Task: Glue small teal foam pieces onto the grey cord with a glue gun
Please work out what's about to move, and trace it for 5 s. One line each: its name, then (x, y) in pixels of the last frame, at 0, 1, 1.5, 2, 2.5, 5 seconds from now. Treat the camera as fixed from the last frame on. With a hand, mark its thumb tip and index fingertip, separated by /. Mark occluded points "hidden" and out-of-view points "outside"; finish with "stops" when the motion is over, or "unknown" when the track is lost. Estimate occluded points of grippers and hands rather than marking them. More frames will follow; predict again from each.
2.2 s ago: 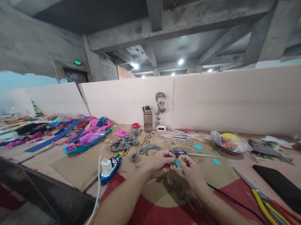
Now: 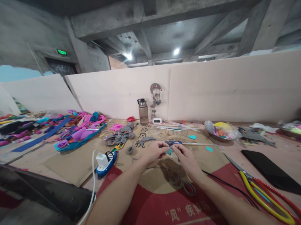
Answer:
small teal foam piece: (170, 151) (171, 152) (171, 153) (170, 152) (167, 148) (153, 138)
grey cord: (181, 182) (181, 183) (181, 183) (181, 183) (180, 182) (175, 179)
left hand: (171, 149)/(169, 151) (170, 154)/(171, 151) (172, 152)/(172, 152) (170, 151)/(170, 152) (167, 145)/(166, 147) (154, 136)/(151, 137)

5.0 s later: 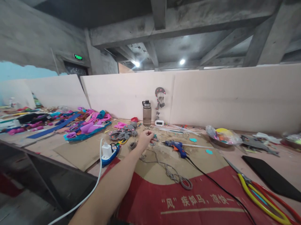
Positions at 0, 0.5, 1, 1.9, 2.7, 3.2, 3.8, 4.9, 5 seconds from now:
blue hot glue gun: (176, 146) (176, 146) (176, 146) (184, 131) (176, 137) stops
left hand: (155, 133)/(153, 134) (156, 134)/(154, 135) (156, 134)/(154, 134) (160, 133)/(158, 133) stops

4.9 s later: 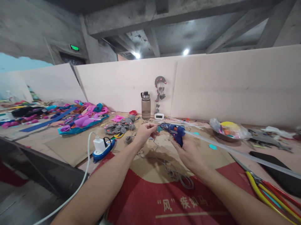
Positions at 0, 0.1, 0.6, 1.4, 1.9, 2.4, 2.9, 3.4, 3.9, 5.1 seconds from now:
small teal foam piece: (159, 129) (159, 129) (158, 129) (158, 128) (157, 127) (158, 127) (158, 127) (163, 132) (167, 136) (171, 137)
left hand: (159, 126)/(157, 128) (159, 126)/(157, 128) (160, 126)/(157, 128) (159, 126)/(156, 127) (158, 125)/(155, 127) (158, 125)/(155, 127) (158, 126)/(156, 127) (161, 130)/(160, 132) (166, 134)/(168, 135) (171, 137)/(171, 137)
right hand: (174, 139)/(172, 135) (174, 139)/(172, 136) (173, 140)/(172, 136) (173, 140)/(172, 136) (174, 140)/(172, 136) (174, 139)/(173, 136) (175, 139)/(174, 134) (178, 142)/(181, 143) (167, 138)/(173, 136) (175, 134)/(173, 141)

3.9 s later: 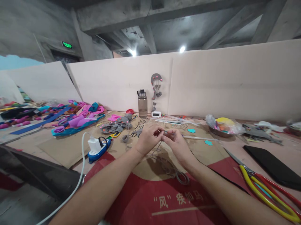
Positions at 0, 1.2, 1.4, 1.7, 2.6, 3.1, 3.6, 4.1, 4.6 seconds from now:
right hand: (163, 136)/(169, 134) (171, 131)/(170, 138) (171, 131)/(170, 138) (168, 134)/(169, 136) (171, 132)/(170, 137) (170, 133)/(170, 137) stops

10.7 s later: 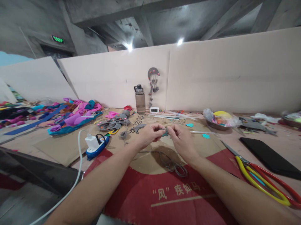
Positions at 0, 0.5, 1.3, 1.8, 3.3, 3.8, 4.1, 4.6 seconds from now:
small teal foam piece: (166, 133) (166, 133) (164, 134) (165, 133) (166, 136) (162, 133) (151, 126) (139, 119)
grey cord: (174, 166) (174, 167) (173, 166) (173, 167) (173, 166) (173, 167) (173, 166) (170, 159)
left hand: (167, 131)/(164, 134) (167, 131)/(164, 134) (165, 133)/(163, 134) (165, 132)/(165, 131) (166, 136)/(166, 136) (161, 135)/(162, 136) (151, 124)/(150, 125) (139, 117)/(138, 118)
right hand: (169, 128)/(171, 135) (169, 127)/(170, 134) (167, 129)/(167, 136) (168, 128)/(168, 135) (167, 130)/(167, 136) (165, 132)/(167, 137) (164, 133)/(165, 138) (164, 140)/(162, 143)

